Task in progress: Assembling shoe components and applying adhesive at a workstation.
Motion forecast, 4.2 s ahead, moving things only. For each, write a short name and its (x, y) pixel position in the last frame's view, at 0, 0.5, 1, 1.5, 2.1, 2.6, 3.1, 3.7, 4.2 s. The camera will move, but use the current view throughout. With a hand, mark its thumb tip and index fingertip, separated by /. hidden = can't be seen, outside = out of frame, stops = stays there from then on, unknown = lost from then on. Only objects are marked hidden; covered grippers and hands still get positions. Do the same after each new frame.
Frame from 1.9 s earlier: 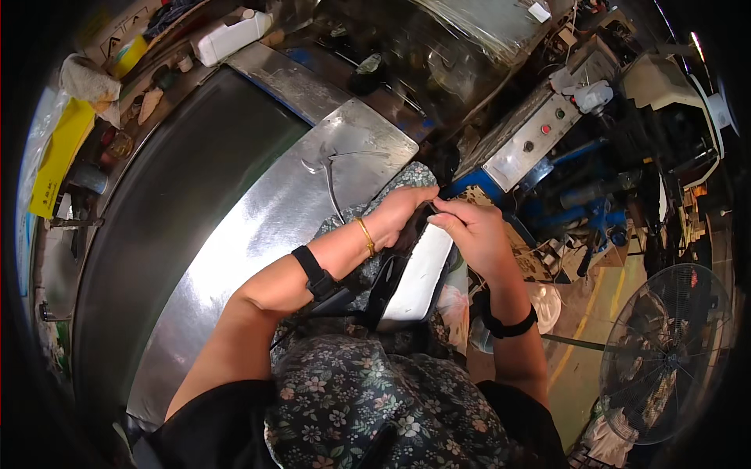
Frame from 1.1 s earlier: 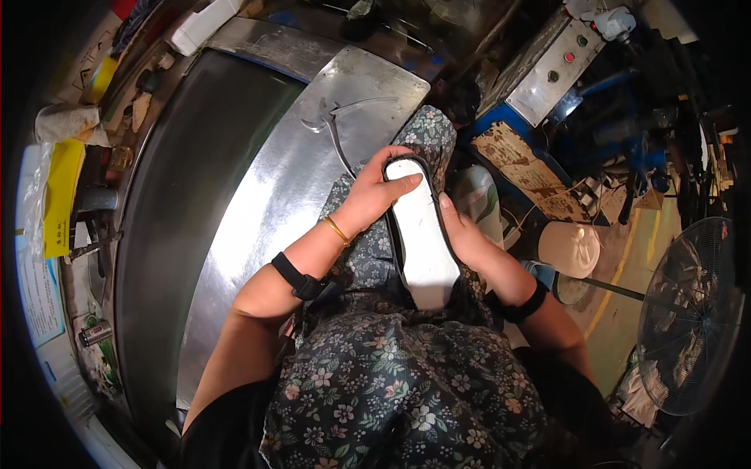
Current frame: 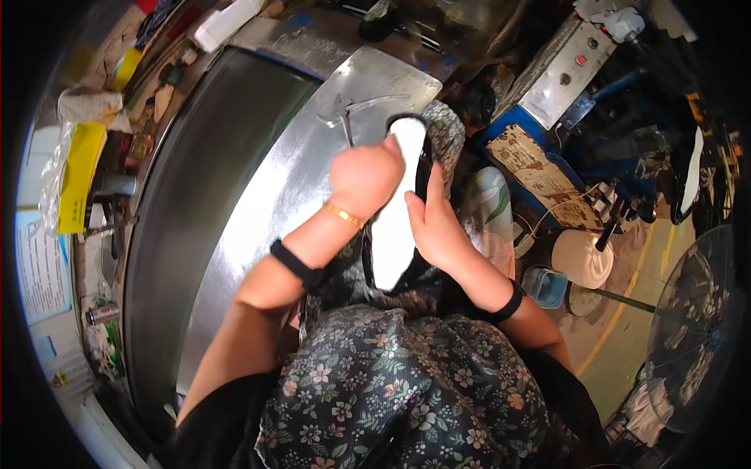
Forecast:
black shoe with white insole bottom: (398, 205) (413, 198) (415, 215) (386, 171) (320, 157) (324, 152) (324, 152) (331, 138) (390, 120)
black shoe with white insole bottom: (689, 174) (689, 174) (689, 174) (689, 174) (691, 149) (695, 159) (493, 160) (431, 59) (413, 38)
left hand: (396, 143)/(377, 167) (391, 181)/(392, 171) (429, 125)/(412, 129) (373, 203)/(366, 164) (331, 204)/(328, 194) (522, 202)/(530, 190) (465, 135)/(469, 133) (331, 169)/(303, 133) (358, 141)/(371, 127)
right hand: (409, 194)/(436, 165) (426, 204)/(450, 173) (434, 121)/(444, 125) (434, 91)/(424, 80) (670, 167)/(688, 152) (677, 180)/(697, 169) (586, 198)/(544, 142) (443, 66)/(450, 59) (417, 165)/(426, 115)

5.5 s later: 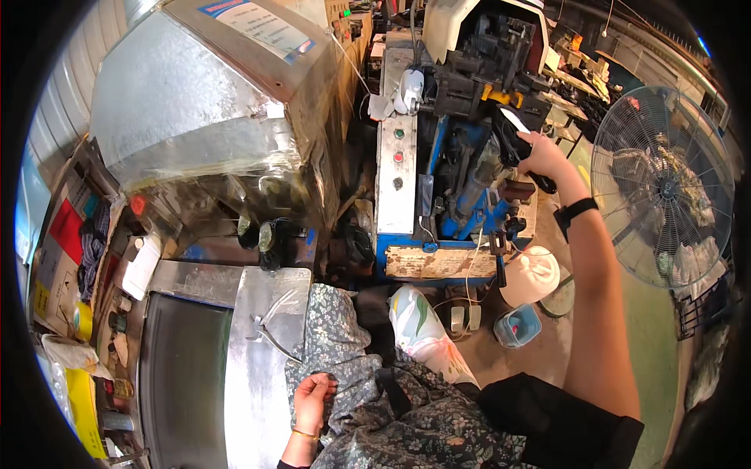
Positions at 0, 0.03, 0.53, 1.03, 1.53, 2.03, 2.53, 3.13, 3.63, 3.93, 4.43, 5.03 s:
black shoe with white insole bottom: (519, 147) (519, 145) (515, 144) (505, 115) (505, 108) (506, 108) (505, 105) (507, 105) (507, 109) (510, 120) (454, 198) (315, 382)
left hand: (324, 379)/(329, 377) (324, 379)/(329, 377) (324, 374)/(329, 373) (321, 373)/(326, 377) (319, 373)/(324, 372) (319, 374)/(323, 374) (317, 373)/(322, 373) (319, 374)/(324, 373) (320, 373)/(325, 373) (319, 370)/(324, 369) (333, 359)/(335, 354) (279, 347)/(276, 339)
right hand: (522, 171)/(520, 133) (520, 172)/(519, 134) (506, 173)/(516, 143) (501, 142)/(506, 117) (502, 134)/(508, 108) (503, 134)/(507, 108) (509, 124)/(507, 99) (509, 123)/(509, 98) (507, 126)/(510, 102) (502, 152)/(512, 119) (460, 258)/(479, 206) (372, 370)/(372, 377)

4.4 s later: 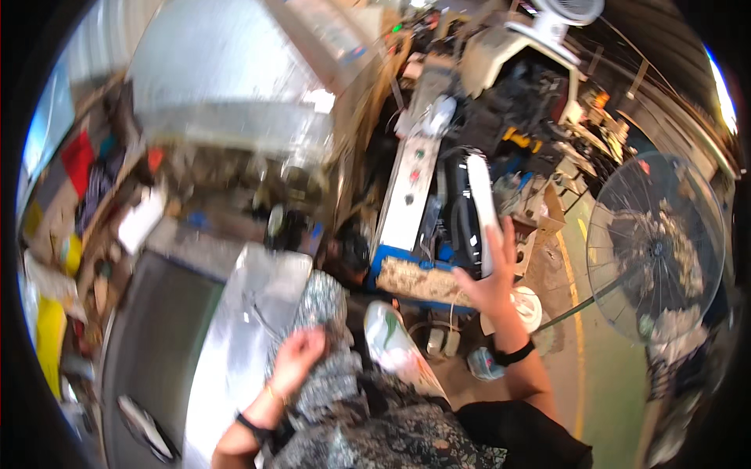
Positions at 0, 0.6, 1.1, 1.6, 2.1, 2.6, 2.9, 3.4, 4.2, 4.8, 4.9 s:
black shoe with white insole bottom: (472, 213) (303, 360) (295, 360) (224, 338) (229, 214) (223, 217) stops
yellow and grey towel: (50, 281) (50, 281) (50, 281) (50, 281) (50, 281) (50, 281) (50, 281) (50, 281) (50, 281) (50, 281) (47, 265)
left hand: (322, 344)/(324, 340) (271, 321)/(268, 314) (266, 323)/(261, 314) (198, 358)/(203, 349) (224, 231)/(212, 222) (242, 279)/(236, 273) (257, 288)/(241, 281) (256, 291)/(247, 286) (256, 290)/(246, 285) (123, 268)/(112, 285) (62, 264)/(62, 298)
right hand: (462, 271)/(489, 227) (356, 363)/(353, 370) (347, 354)/(337, 359) (292, 331)/(283, 305) (283, 351)/(277, 345) (234, 425)/(219, 412) (268, 437)/(249, 423) (281, 439)/(258, 426) (278, 421)/(258, 407) (318, 368)/(306, 357) (342, 347)/(336, 336)

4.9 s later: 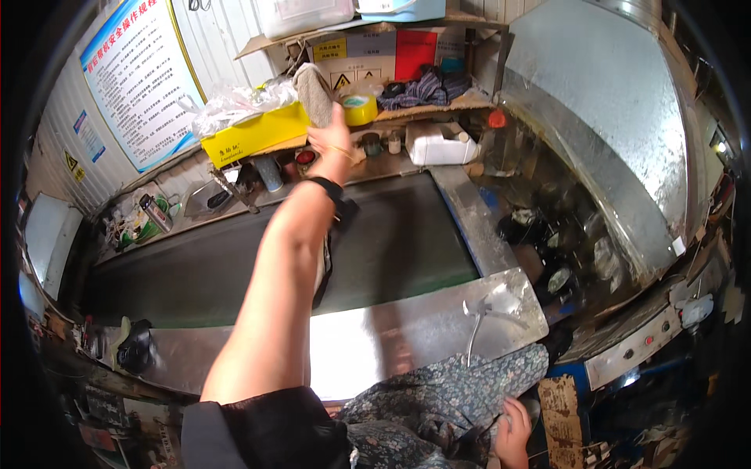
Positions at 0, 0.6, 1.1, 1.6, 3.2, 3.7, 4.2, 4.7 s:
yellow and grey towel: (316, 96) (339, 110) (324, 121) (360, 105) (409, 342) (463, 341) (460, 345) (385, 399)
left hand: (333, 111)/(303, 130) (336, 81)/(336, 77) (316, 60)/(320, 57) (322, 73)/(321, 73) (494, 274)/(491, 272) (488, 291)/(488, 285) (500, 294)/(496, 289) (496, 295)/(496, 287)
right hand: (498, 415)/(503, 404) (496, 373)/(496, 368) (479, 365)/(474, 358) (497, 372)/(493, 367) (439, 339)/(441, 312) (444, 322)/(455, 325) (443, 336)/(457, 331) (395, 387)/(410, 372)

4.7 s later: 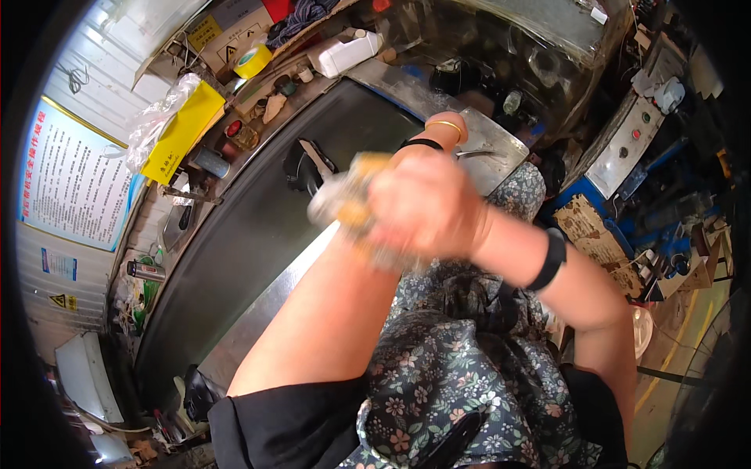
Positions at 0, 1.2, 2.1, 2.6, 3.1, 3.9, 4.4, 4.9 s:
yellow and grey towel: (358, 205) (400, 174) (357, 279) (376, 189) (532, 184) (530, 195) (566, 173) (574, 180)
left hand: (467, 138)/(464, 133) (474, 117)/(472, 118) (473, 154)/(471, 152) (486, 151)/(483, 152) (493, 109)/(495, 118) (529, 159)/(540, 169) (508, 124)/(530, 125) (533, 191)/(539, 187)
right hand: (381, 214)/(390, 197) (401, 178)/(408, 160) (323, 263)/(345, 257) (381, 173)/(394, 176) (538, 162)/(508, 136) (563, 207)/(552, 198) (617, 166)/(601, 152) (632, 157)/(619, 145)

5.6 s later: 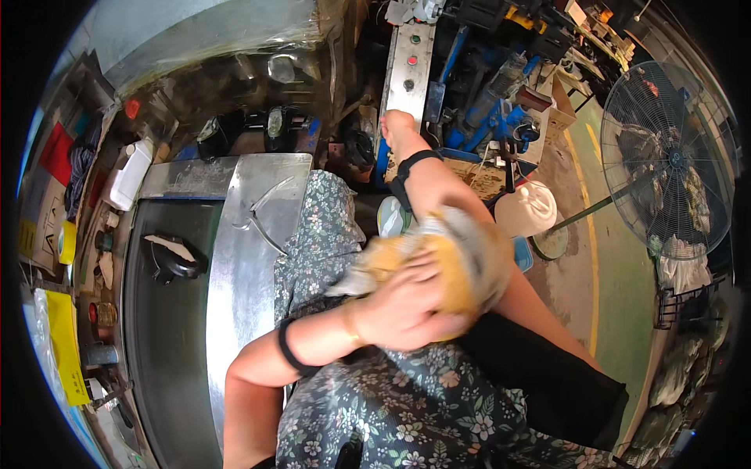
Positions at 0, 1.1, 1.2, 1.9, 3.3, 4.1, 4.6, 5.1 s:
yellow and grey towel: (440, 267) (433, 246) (432, 240) (438, 243) (510, 370) (497, 357) (554, 345) (402, 245)
left hand: (462, 318)/(466, 284) (449, 224)/(434, 214) (447, 218)/(431, 209) (434, 196)/(415, 202) (574, 376)/(550, 353) (527, 384)/(518, 371) (590, 428)/(571, 411) (372, 257)/(394, 227)
right hand: (386, 110)/(384, 111) (346, 140)/(344, 138) (346, 139)/(344, 137) (356, 142)/(353, 139) (290, 227)/(293, 226) (296, 219)/(295, 217) (286, 232)/(284, 228) (335, 218)/(328, 195)

